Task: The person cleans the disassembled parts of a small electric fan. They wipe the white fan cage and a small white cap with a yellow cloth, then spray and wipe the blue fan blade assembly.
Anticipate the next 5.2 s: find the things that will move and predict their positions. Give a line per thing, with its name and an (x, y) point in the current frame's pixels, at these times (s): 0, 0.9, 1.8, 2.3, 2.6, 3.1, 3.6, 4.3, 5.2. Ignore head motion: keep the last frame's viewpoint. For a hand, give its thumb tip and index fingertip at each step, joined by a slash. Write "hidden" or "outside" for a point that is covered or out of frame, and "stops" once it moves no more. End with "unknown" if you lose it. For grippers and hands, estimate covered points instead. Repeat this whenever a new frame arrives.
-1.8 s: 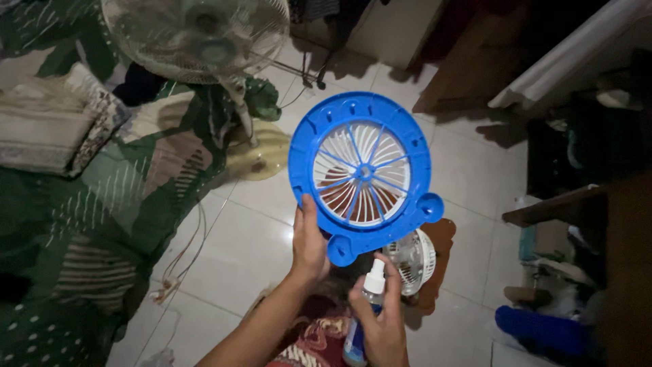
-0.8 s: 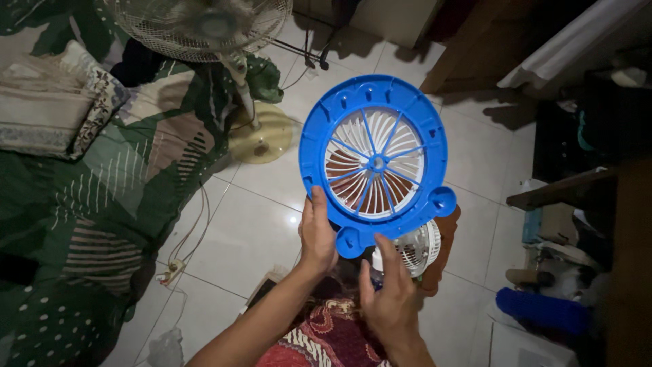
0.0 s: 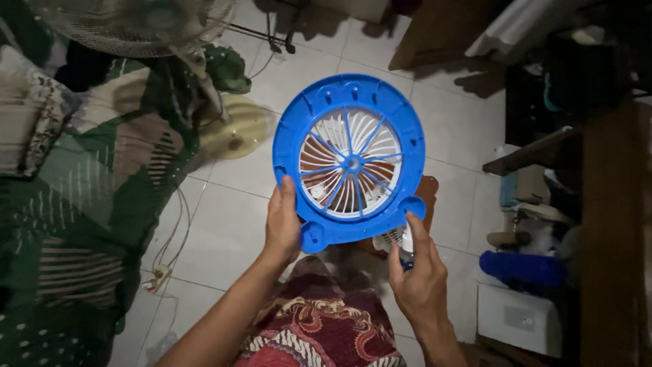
blue fan housing with white grille: (351, 163) (363, 182) (379, 214) (384, 228) (390, 238) (401, 232) (410, 193) (323, 167) (295, 178)
small spray bottle with white nozzle: (406, 257) (455, 269) (480, 239) (481, 223) (469, 215) (412, 210) (383, 236) (365, 269) (350, 176)
left hand: (284, 178)/(305, 171) (296, 178)/(317, 177) (318, 195)/(333, 196) (326, 202)/(339, 205) (336, 208)/(350, 212) (347, 205)/(361, 202) (342, 182)/(361, 183) (272, 187)/(286, 181) (268, 194)/(279, 193)
right hand: (394, 247)/(412, 216) (433, 257)/(454, 227) (459, 227)/(479, 197) (458, 211)/(474, 182) (447, 203)/(463, 171) (392, 200)/(405, 166) (366, 225)/(373, 194) (353, 263)/(371, 236) (345, 187)/(351, 177)

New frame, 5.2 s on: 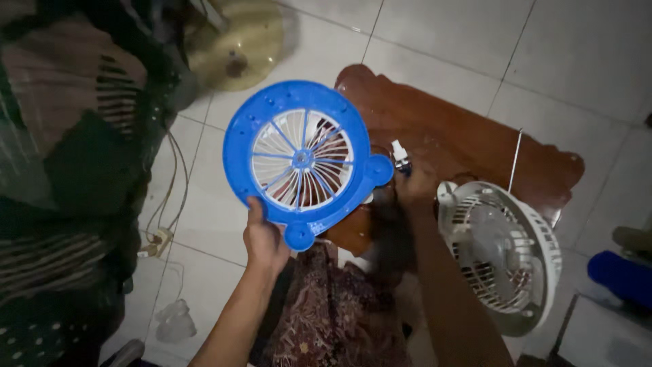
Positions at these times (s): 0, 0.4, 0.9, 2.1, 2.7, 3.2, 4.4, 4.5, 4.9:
small spray bottle with white nozzle: (404, 166) (432, 173) (432, 173) hidden hidden hidden hidden hidden hidden
yellow and grey cloth: (387, 226) (407, 222) (399, 221) hidden hidden hidden hidden hidden hidden
left hand: (249, 197)/(275, 185) (252, 199)/(277, 186) (235, 212)/(264, 195) unknown
right hand: (393, 168)/(406, 152) (403, 207)/(408, 209) (385, 259)/(386, 259) unknown

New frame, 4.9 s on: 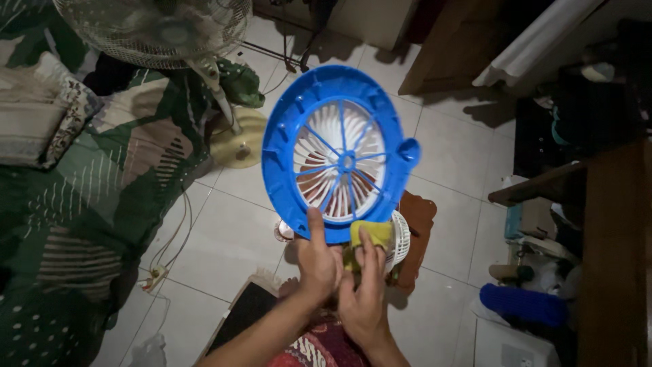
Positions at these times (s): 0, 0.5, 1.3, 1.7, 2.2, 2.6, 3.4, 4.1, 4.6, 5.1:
blue fan housing with white grille: (342, 160) (354, 144) (381, 167) (361, 147) (342, 123) (355, 129) (362, 133) (370, 141) (402, 160) (375, 163)
yellow and grey cloth: (369, 241) (372, 238) (355, 253) (358, 234) (347, 224) (346, 224) (372, 229) (370, 235) (360, 262) (374, 270)
left hand: (310, 209)/(319, 196) (308, 197)/(320, 182) (341, 205)/(349, 201) (333, 202)/(340, 189) (324, 196)/(343, 214) (332, 202)/(345, 225) (343, 204)/(360, 205) (350, 223)/(373, 233) (351, 225)/(365, 230) (333, 202)/(343, 194)
right hand: (349, 267)/(365, 232) (359, 256)/(362, 237) (352, 280)/(343, 252) (350, 279)/(335, 238) (327, 259)/(334, 206) (353, 244)/(362, 192) (361, 235)/(368, 222) (361, 241)/(367, 226) (362, 244)/(355, 250) (379, 248)/(389, 236)

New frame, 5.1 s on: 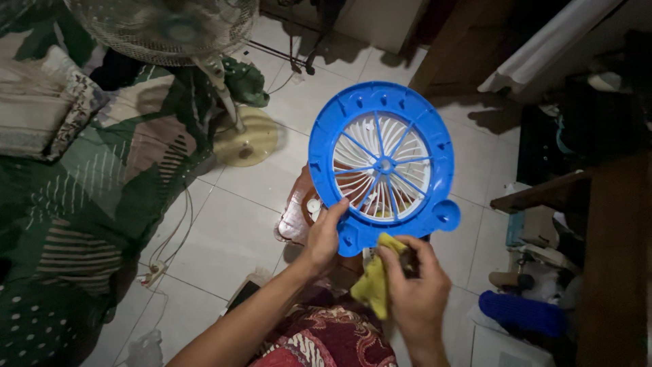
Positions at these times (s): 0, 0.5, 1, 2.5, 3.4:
blue fan housing with white grille: (384, 165) (389, 162) (385, 160) (391, 169) (362, 179)
yellow and grey cloth: (380, 273) (355, 247) (353, 249) (359, 268) (382, 264)
left hand: (341, 203)/(350, 195) (342, 209)/(348, 198) (336, 203)/(347, 195) (340, 204)/(346, 196) (314, 196)/(325, 192)
right hand: (386, 251)/(396, 240) (354, 255)/(356, 235) (346, 261)/(345, 247) (364, 260)/(364, 235) (391, 251)/(387, 234)

